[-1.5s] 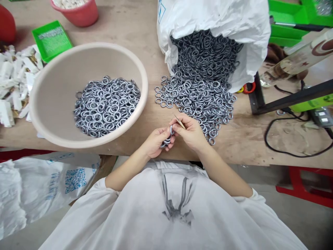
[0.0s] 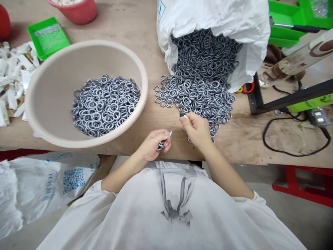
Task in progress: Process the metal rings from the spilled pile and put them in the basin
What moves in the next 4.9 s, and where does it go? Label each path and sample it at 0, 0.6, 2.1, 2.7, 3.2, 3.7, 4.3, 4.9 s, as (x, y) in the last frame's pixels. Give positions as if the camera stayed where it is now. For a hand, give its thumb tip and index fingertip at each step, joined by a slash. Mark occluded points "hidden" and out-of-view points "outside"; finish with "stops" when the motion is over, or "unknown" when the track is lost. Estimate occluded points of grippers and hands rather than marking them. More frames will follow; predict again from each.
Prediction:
small blade with white handle: (185, 118) (170, 104) (177, 123) (180, 126) (179, 136) hidden hidden hidden
handful of metal rings: (161, 145) (159, 144) (164, 141) (164, 145) (165, 145) (93, 107) hidden hidden
left hand: (173, 134)/(167, 142) (166, 136)/(169, 131) (171, 128)/(168, 135) (173, 132)/(169, 141) (177, 133)/(171, 142) (104, 104)/(112, 93) (173, 99)/(169, 103) (180, 97)/(182, 95)
right hand: (177, 118)/(181, 126) (169, 105)/(168, 99) (173, 125)/(171, 129) (178, 126)/(181, 135) (176, 137)/(182, 143) (188, 122)/(188, 131) (228, 112)/(218, 118) (218, 116)/(214, 123)

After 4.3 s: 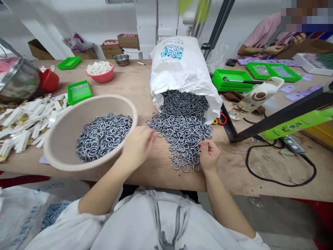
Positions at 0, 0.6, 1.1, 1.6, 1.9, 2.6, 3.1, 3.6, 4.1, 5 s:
small blade with white handle: hidden hidden (179, 146) (182, 144) (181, 143) (179, 143) (169, 154) (168, 144) (171, 142) (170, 146)
metal ring: hidden hidden (171, 144) (171, 146) (170, 142) (166, 147) (165, 150) (150, 157) hidden hidden
left hand: (154, 131)/(154, 134) (167, 128)/(169, 127) (172, 144)/(169, 145) (172, 143)/(166, 144) (170, 140)/(168, 142) (169, 143)/(165, 152) (170, 148)/(165, 157) (154, 153)/(156, 153) unknown
right hand: (202, 141)/(199, 146) (195, 145)/(195, 151) (171, 146)/(172, 145) (175, 143)/(177, 146) (173, 143)/(173, 140) (172, 143)/(171, 147) (169, 151)/(173, 159) (166, 149)/(168, 146) (167, 144)/(167, 141) (160, 149)/(164, 147)

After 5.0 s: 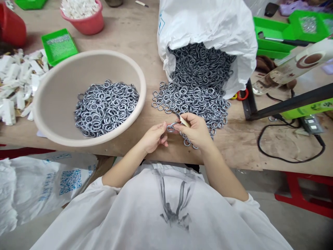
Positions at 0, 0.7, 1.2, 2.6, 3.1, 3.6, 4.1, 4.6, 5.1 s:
small blade with white handle: (184, 122) (187, 124) (178, 134) (182, 132) (183, 133) (176, 139) (180, 122) (183, 124) (183, 131)
handful of metal rings: hidden hidden hidden hidden hidden hidden (161, 133) (160, 136) (169, 144)
metal ring: (171, 128) (173, 131) (174, 130) (172, 131) (175, 132) (172, 132) (163, 131) hidden hidden
left hand: (171, 122)/(174, 128) (177, 129)/(173, 131) (177, 129)/(172, 131) (174, 127)/(173, 130) (177, 129)/(174, 133) (174, 128)/(171, 131) (166, 126)/(166, 127) (166, 125)/(168, 130) (178, 130)/(175, 138)
right hand: (173, 126)/(176, 123) (176, 127)/(179, 130) (172, 135)/(180, 140) (168, 135)/(169, 126) (170, 136)/(171, 130) (171, 144)/(176, 145) (178, 124)/(181, 123) (175, 123)/(174, 129) (173, 132)/(172, 131)

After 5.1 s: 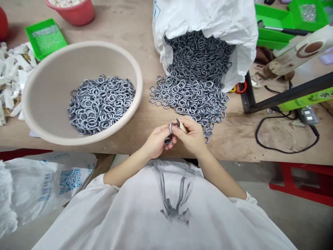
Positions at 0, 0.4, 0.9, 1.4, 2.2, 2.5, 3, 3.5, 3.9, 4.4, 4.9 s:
small blade with white handle: (182, 126) (174, 131) (183, 121) (184, 122) (182, 131) (177, 133) (184, 123) (190, 122) (190, 120) (184, 126) (180, 130)
handful of metal rings: (168, 140) (166, 138) (160, 135) (166, 141) (166, 139) (166, 139) (160, 137) (165, 138) (170, 135) (170, 140) (168, 137)
metal ring: (171, 128) (171, 126) (163, 126) hidden hidden hidden hidden hidden hidden hidden hidden
metal ring: hidden hidden hidden (175, 131) (173, 128) (173, 127) (168, 127) hidden hidden hidden hidden
metal ring: hidden hidden hidden hidden hidden hidden hidden (181, 127) (184, 136) (178, 127) (175, 124)
left hand: (177, 125)/(174, 134) (173, 126)/(168, 131) (167, 124)/(166, 128) (175, 122)/(176, 134) (177, 124)/(172, 134) (177, 124)/(171, 134) (170, 123)/(170, 129) (178, 125)/(170, 130) (184, 131)/(179, 136) (183, 127)/(176, 133) (177, 121)/(172, 130)
right hand: (172, 128)/(171, 126) (169, 136)/(176, 141) (179, 122)/(183, 121) (178, 124)/(175, 132) (176, 132)/(180, 133) (170, 136)/(179, 142) (180, 127)/(184, 125) (179, 124)/(177, 124) (181, 120)/(177, 122) (178, 128)/(178, 121) (174, 132)/(181, 138)

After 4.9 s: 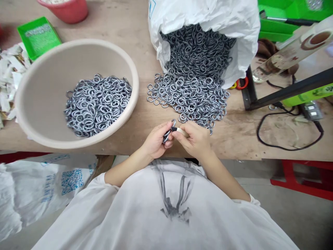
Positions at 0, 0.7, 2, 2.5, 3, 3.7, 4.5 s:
small blade with white handle: (178, 130) (185, 118) (174, 129) (178, 126) (186, 132) (186, 138) (178, 138)
handful of metal rings: (166, 138) (163, 139) (165, 140) (156, 135) (153, 133) (158, 142) (168, 146)
left hand: (175, 121)/(171, 130) (174, 128)/(173, 131) (174, 123)/(169, 131) (165, 123)/(166, 121) (162, 120)/(158, 126) (171, 131)/(163, 135) (179, 129)/(173, 137)
right hand: (172, 132)/(179, 137) (181, 118)/(185, 117) (171, 131)/(174, 137) (176, 129)/(180, 125) (182, 135)/(185, 131) (182, 141)/(183, 138) (176, 139)/(177, 142)

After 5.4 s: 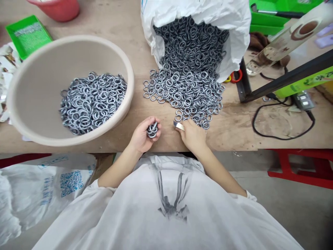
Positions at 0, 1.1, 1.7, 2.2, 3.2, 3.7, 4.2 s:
small blade with white handle: (178, 125) (180, 124) (174, 127) (183, 121) (192, 117) (195, 118) (198, 120)
handful of metal rings: (152, 130) (163, 137) (162, 138) (163, 142) (155, 137) hidden hidden
metal ring: hidden (170, 128) (169, 130) (171, 133) (169, 141) (170, 141) hidden
left hand: (158, 118)/(157, 122) (175, 125)/(170, 131) (176, 129)/(170, 133) (175, 129)/(169, 134) (167, 130)/(162, 127) (170, 141)/(168, 140) (117, 96)/(112, 90)
right hand: (179, 128)/(180, 126) (177, 126)/(179, 132) (174, 126)/(182, 135) (173, 120)/(174, 127) (184, 115)/(181, 118) (188, 116)/(186, 120) (190, 118)/(190, 122)

